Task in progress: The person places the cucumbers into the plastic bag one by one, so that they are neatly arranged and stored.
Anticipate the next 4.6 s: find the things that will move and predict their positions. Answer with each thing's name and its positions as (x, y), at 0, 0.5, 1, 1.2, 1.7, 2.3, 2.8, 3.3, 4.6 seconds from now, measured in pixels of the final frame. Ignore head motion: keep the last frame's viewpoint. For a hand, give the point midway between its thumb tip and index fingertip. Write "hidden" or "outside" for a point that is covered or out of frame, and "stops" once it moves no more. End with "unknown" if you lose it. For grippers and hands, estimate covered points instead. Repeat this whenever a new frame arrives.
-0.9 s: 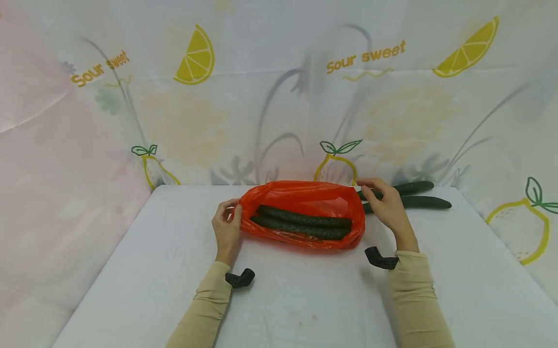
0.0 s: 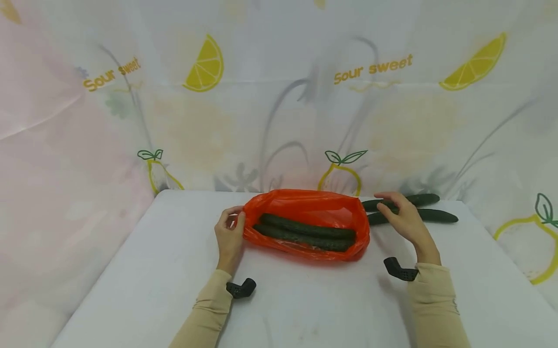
long dark green cucumber: (414, 215) (414, 215) (414, 215) (414, 215) (414, 215) (412, 218) (414, 219) (414, 220) (434, 195)
right hand: (375, 200) (391, 212) (397, 218) (397, 219) (395, 218) (396, 220) (397, 221) (396, 221) (430, 199)

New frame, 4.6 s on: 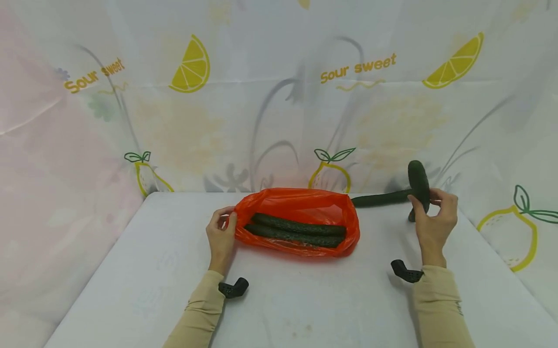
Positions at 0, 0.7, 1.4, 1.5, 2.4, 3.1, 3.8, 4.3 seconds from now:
long dark green cucumber: (419, 190) (442, 181) (439, 184) (438, 184) (370, 190) (341, 199) (322, 208) (309, 208)
right hand: (416, 194) (433, 182) unknown

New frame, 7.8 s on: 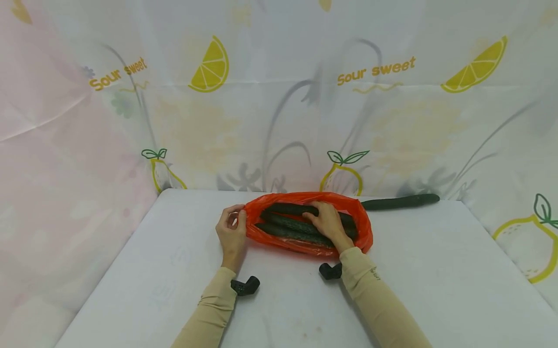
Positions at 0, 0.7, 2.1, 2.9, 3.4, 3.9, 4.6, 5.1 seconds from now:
right hand: (299, 210) (299, 210) (300, 208) (324, 205) (354, 199) (373, 205) (386, 206) (392, 204)

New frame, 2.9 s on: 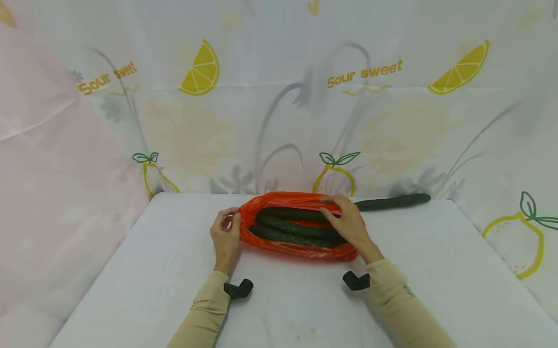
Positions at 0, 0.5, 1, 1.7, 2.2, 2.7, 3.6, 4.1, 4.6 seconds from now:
right hand: (316, 206) (346, 200) (365, 205) (378, 207) (384, 204) (382, 206) (383, 208) (384, 209) (387, 206)

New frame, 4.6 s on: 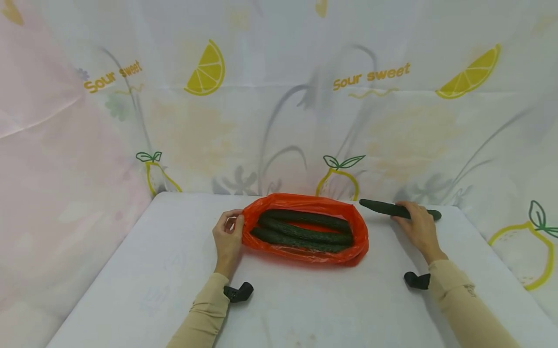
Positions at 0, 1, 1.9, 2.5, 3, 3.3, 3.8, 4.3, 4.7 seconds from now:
long dark green cucumber: (401, 211) (432, 201) (446, 188) (440, 186) (422, 187) (403, 188) (373, 190) (362, 195) (351, 199)
right hand: (392, 211) (425, 204) (436, 190) (431, 187) (412, 189) (393, 192) (364, 197) (355, 200) (346, 205)

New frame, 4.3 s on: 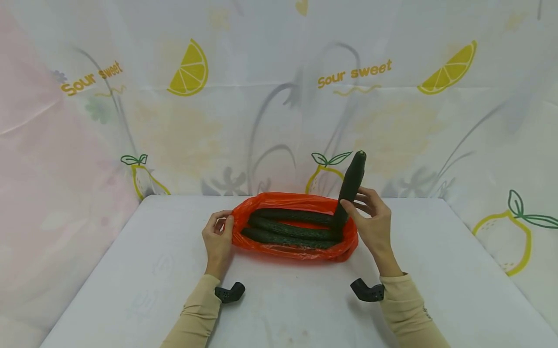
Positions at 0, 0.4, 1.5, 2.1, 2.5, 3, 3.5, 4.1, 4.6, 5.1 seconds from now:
long dark green cucumber: (349, 191) (339, 195) (307, 204) (294, 215) (293, 220) (295, 223) stops
right hand: (343, 196) (334, 202) (305, 209) (294, 219) (287, 225) (287, 225) (288, 224) (289, 221) stops

